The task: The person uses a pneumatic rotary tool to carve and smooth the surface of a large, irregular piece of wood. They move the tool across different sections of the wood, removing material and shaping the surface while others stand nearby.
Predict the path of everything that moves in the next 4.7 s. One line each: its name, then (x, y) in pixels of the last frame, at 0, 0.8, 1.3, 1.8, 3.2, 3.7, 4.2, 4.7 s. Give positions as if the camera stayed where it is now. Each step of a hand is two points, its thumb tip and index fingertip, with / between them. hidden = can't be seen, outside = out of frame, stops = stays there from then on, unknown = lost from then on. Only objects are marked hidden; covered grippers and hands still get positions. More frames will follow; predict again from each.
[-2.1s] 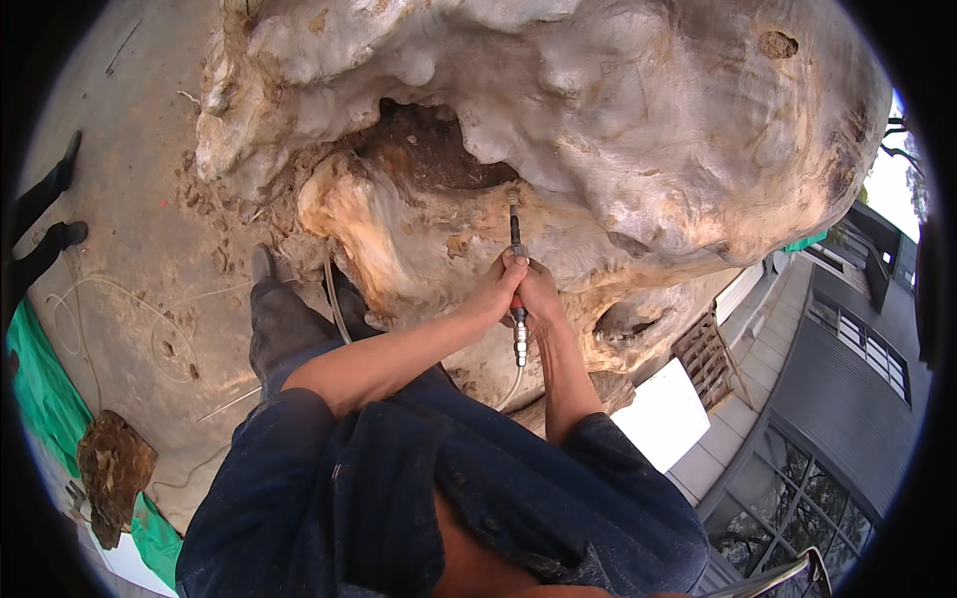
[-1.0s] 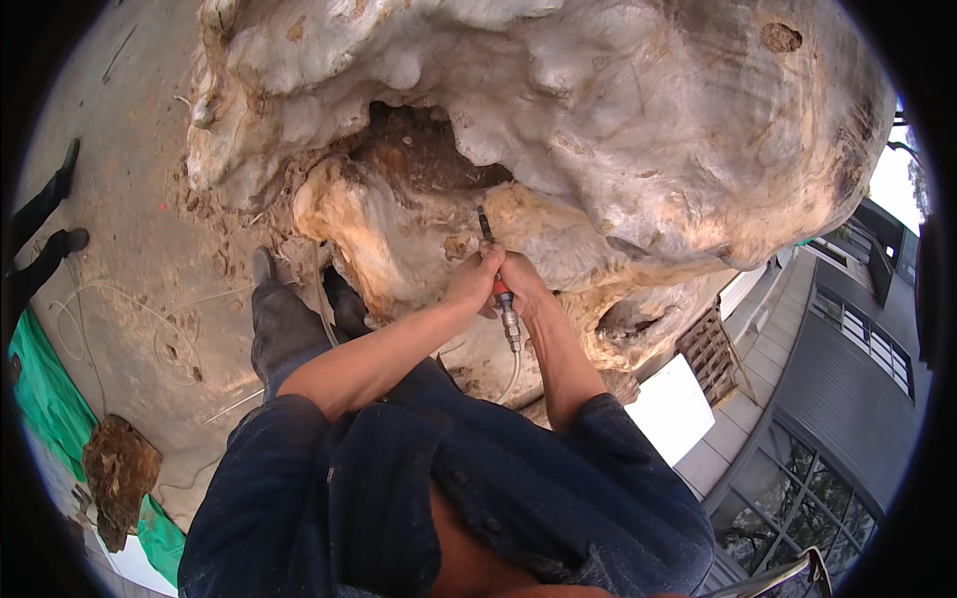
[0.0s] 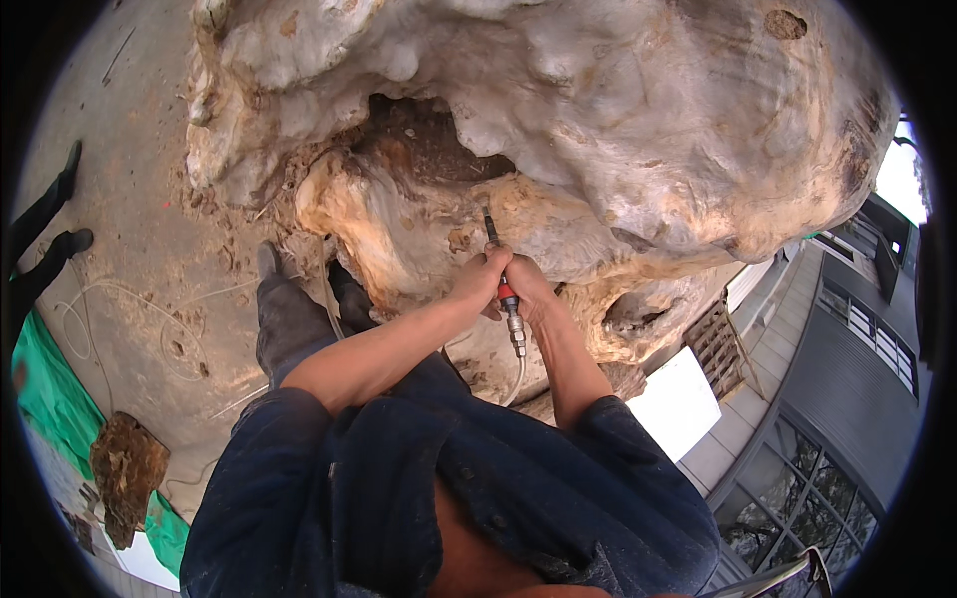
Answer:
right hand: (493, 244)/(486, 266) (483, 250)/(477, 270) (483, 262)/(477, 282) (478, 260)/(481, 286) (484, 249)/(479, 269) (487, 240)/(483, 264) (481, 251)/(479, 274) (483, 243)/(475, 257)

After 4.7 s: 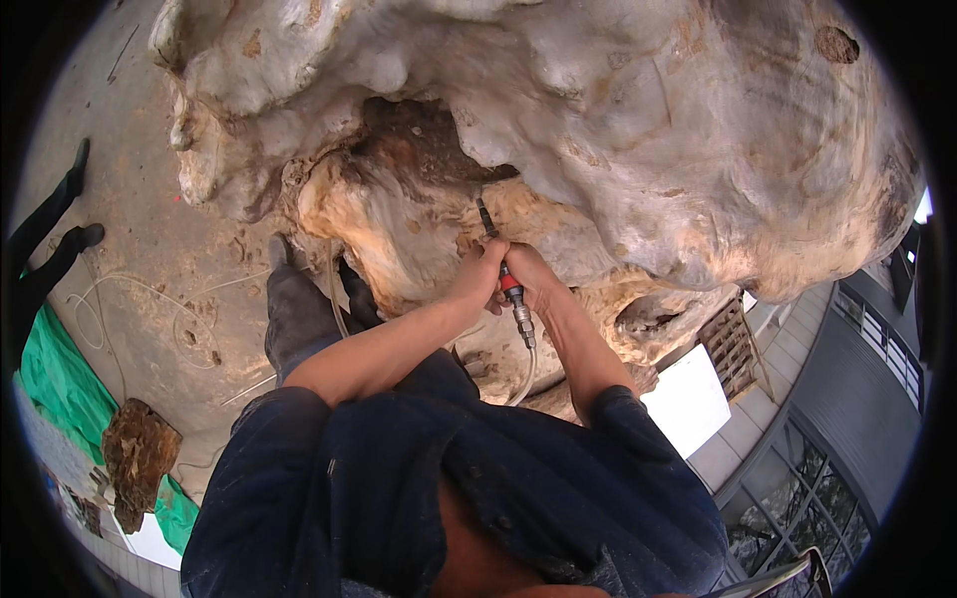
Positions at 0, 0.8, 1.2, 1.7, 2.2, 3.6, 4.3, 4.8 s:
silver and red pneumatic rotary tool: (504, 269) (501, 294) (496, 273) (492, 298) (488, 299) (471, 290) (464, 267) (461, 280)
left hand: (504, 239)/(505, 261) (500, 258)/(501, 283) (497, 243)/(497, 263) (491, 265)/(492, 286) (488, 266)/(490, 286) (466, 256)/(471, 277) (459, 235)/(469, 263) (456, 246)/(461, 265)
right hand: (491, 246)/(483, 260) (488, 265)/(480, 282) (484, 246)/(477, 265) (478, 270)/(474, 290) (476, 274)/(469, 290) (455, 265)/(451, 284) (453, 251)/(444, 263) (449, 255)/(440, 266)

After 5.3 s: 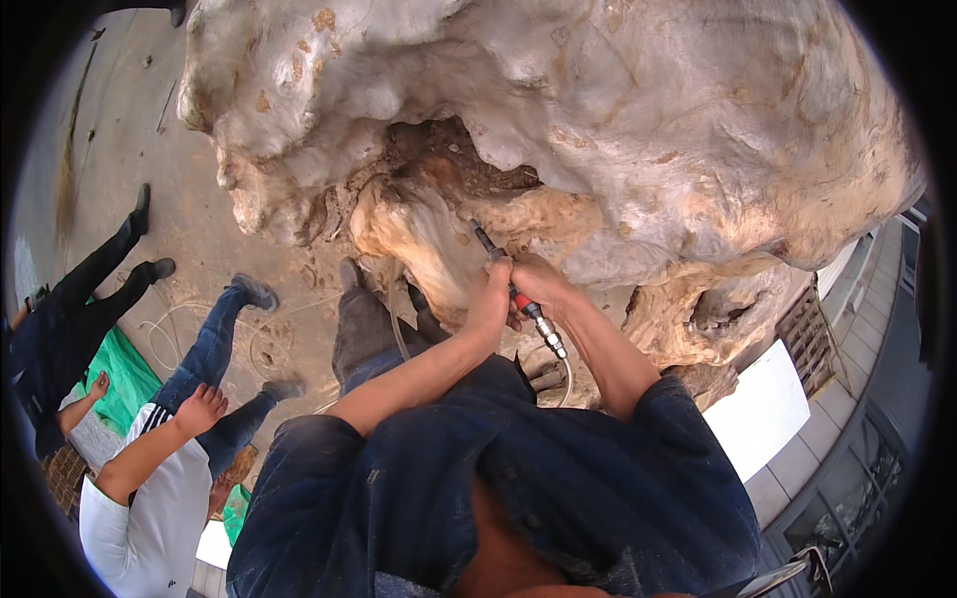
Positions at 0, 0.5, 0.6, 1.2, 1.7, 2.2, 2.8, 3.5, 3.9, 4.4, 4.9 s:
silver and red pneumatic rotary tool: (514, 292) (506, 279) (500, 275) (542, 303) (564, 305) (562, 310) (563, 323) (549, 325) (554, 339) (563, 362) (560, 374)
translucent air hose: (568, 387) (561, 381) (556, 379) (589, 400) (599, 412) (596, 416) (598, 427) (582, 431) (582, 446) (568, 462) (565, 469)
left hand: (502, 254)/(512, 272) (494, 247)/(505, 264) (487, 242)/(500, 261) (533, 267)/(542, 296) (560, 268)/(567, 298) (556, 276)/(562, 305) (560, 288)/(563, 321) (545, 293)/(552, 324) (551, 312)/(557, 334) (569, 339)/(565, 362) (568, 352)/(563, 375)
right hand: (496, 265)/(490, 277) (487, 255)/(486, 273) (483, 252)/(480, 269) (527, 283)/(525, 299) (548, 281)/(546, 299) (545, 288)/(540, 304) (546, 295)/(543, 312) (533, 301)/(530, 315) (538, 319)/(534, 331) (555, 339)/(549, 347) (553, 352)/(546, 362)

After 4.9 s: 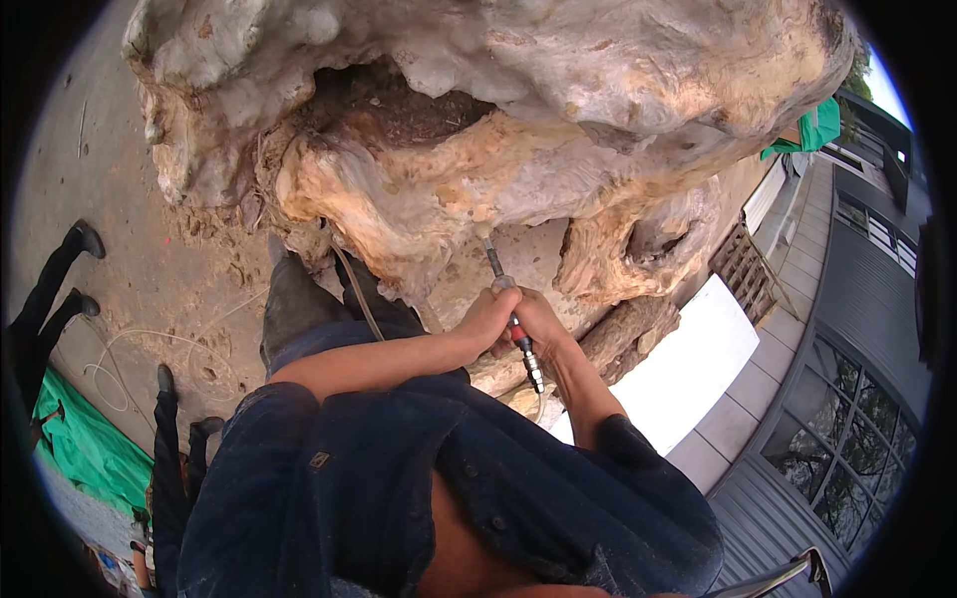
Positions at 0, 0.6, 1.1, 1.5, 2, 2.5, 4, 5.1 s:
silver and red pneumatic rotary tool: (511, 314) (536, 307) (551, 309) (510, 340) (484, 362) (499, 324) (475, 292) (382, 337)
translucent air hose: (540, 411) (520, 410) (459, 373) (408, 379) (368, 386) (372, 410) (316, 364) (204, 348)
left hand: (516, 289)/(515, 316) (533, 316)/(518, 313) (498, 380)/(483, 358) (434, 391)/(443, 362) (366, 398)/(376, 372) (276, 584)/outside (270, 350)/(267, 346) (204, 142)/(195, 77)
right hand: (501, 293)/(495, 304) (532, 279)/(526, 290) (557, 282)/(554, 280) (513, 319)/(510, 313) (482, 340)/(487, 333) (479, 309)/(488, 298) (457, 278)/(460, 272) (364, 311)/(378, 305)

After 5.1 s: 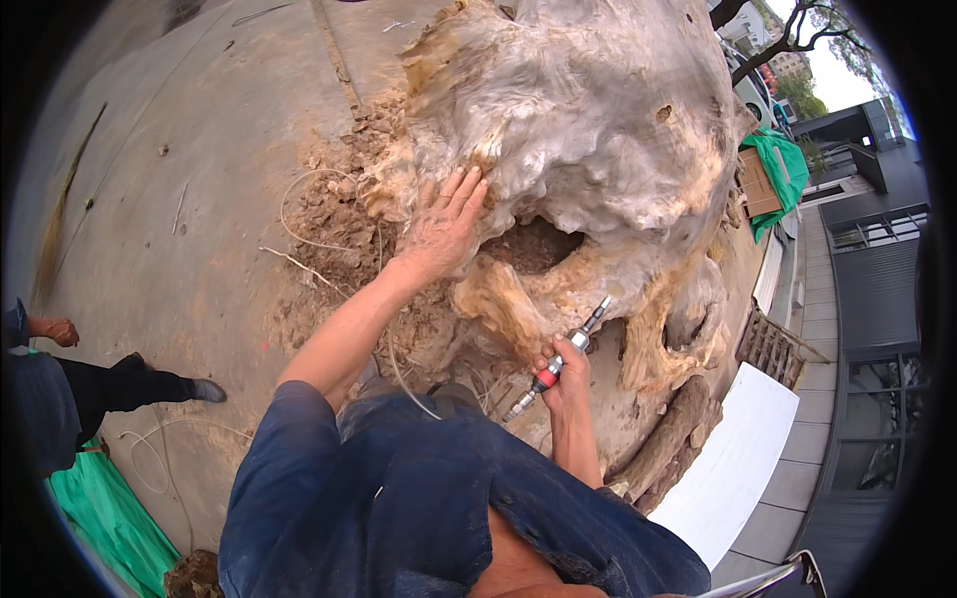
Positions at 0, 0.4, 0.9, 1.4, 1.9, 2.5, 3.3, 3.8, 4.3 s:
silver and red pneumatic rotary tool: (565, 354) (552, 354) (533, 340) (560, 356) (574, 374) (571, 377) (494, 382) (476, 351) (486, 351)
translucent air hose: (404, 386) (408, 405) (395, 413) (416, 419) (428, 417) (424, 434) (330, 395) (317, 384) (400, 410)
left hand: (461, 232)/(480, 192) (430, 312)/(440, 277) (372, 369)/(369, 363) (401, 359)/(403, 352) (471, 263)/(478, 233) (622, 597)/(675, 517) (432, 405)/(435, 390) (424, 424)/(421, 420) (448, 407)/(447, 389)
right hand: (558, 336)/(559, 339) (546, 335)/(548, 340) (528, 315)/(532, 321) (554, 335)/(557, 342) (573, 355)/(570, 359) (568, 359)/(566, 361) (490, 358)/(491, 364) (467, 335)/(470, 337) (480, 338)/(478, 343)

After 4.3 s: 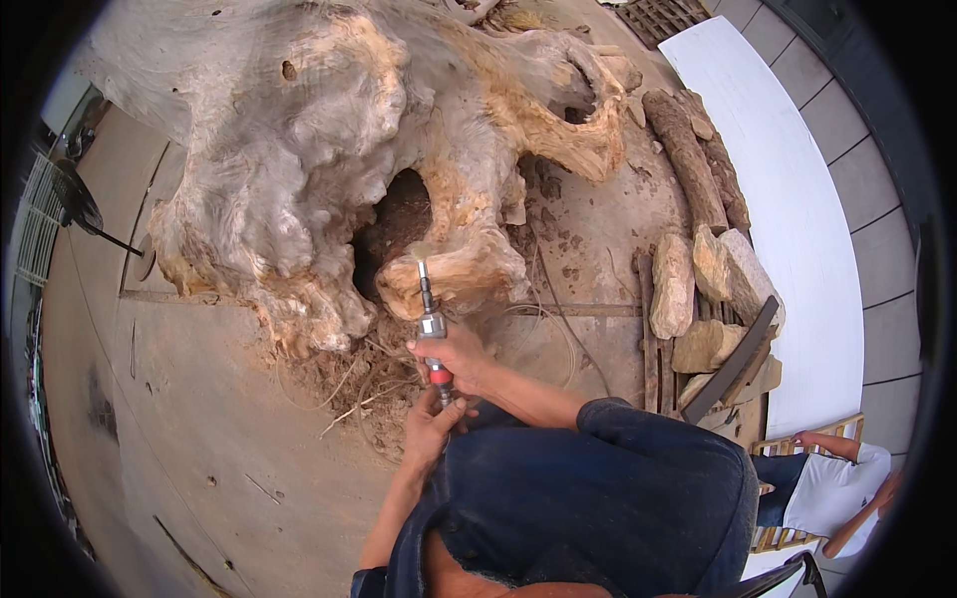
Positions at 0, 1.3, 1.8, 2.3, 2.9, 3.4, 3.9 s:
silver and red pneumatic rotary tool: (434, 341) (414, 395) (421, 402) (410, 368) (468, 320) (472, 329) (452, 352)
translucent air hose: (446, 438) (406, 494) (415, 498) (421, 483) (500, 434) (516, 440) (511, 448)
left hand: (463, 400)/(458, 385) (438, 441)/(441, 443) (442, 434)/(435, 432) (436, 401)/(431, 394) (430, 312)/(449, 294) (446, 301)/(474, 298) (477, 328)/(467, 316)
right hand: (412, 346)/(420, 346) (399, 409)/(396, 399) (394, 417)/(397, 404) (411, 408)/(391, 375) (480, 360)/(453, 344) (507, 327)/(471, 347) (461, 404)/(467, 391)

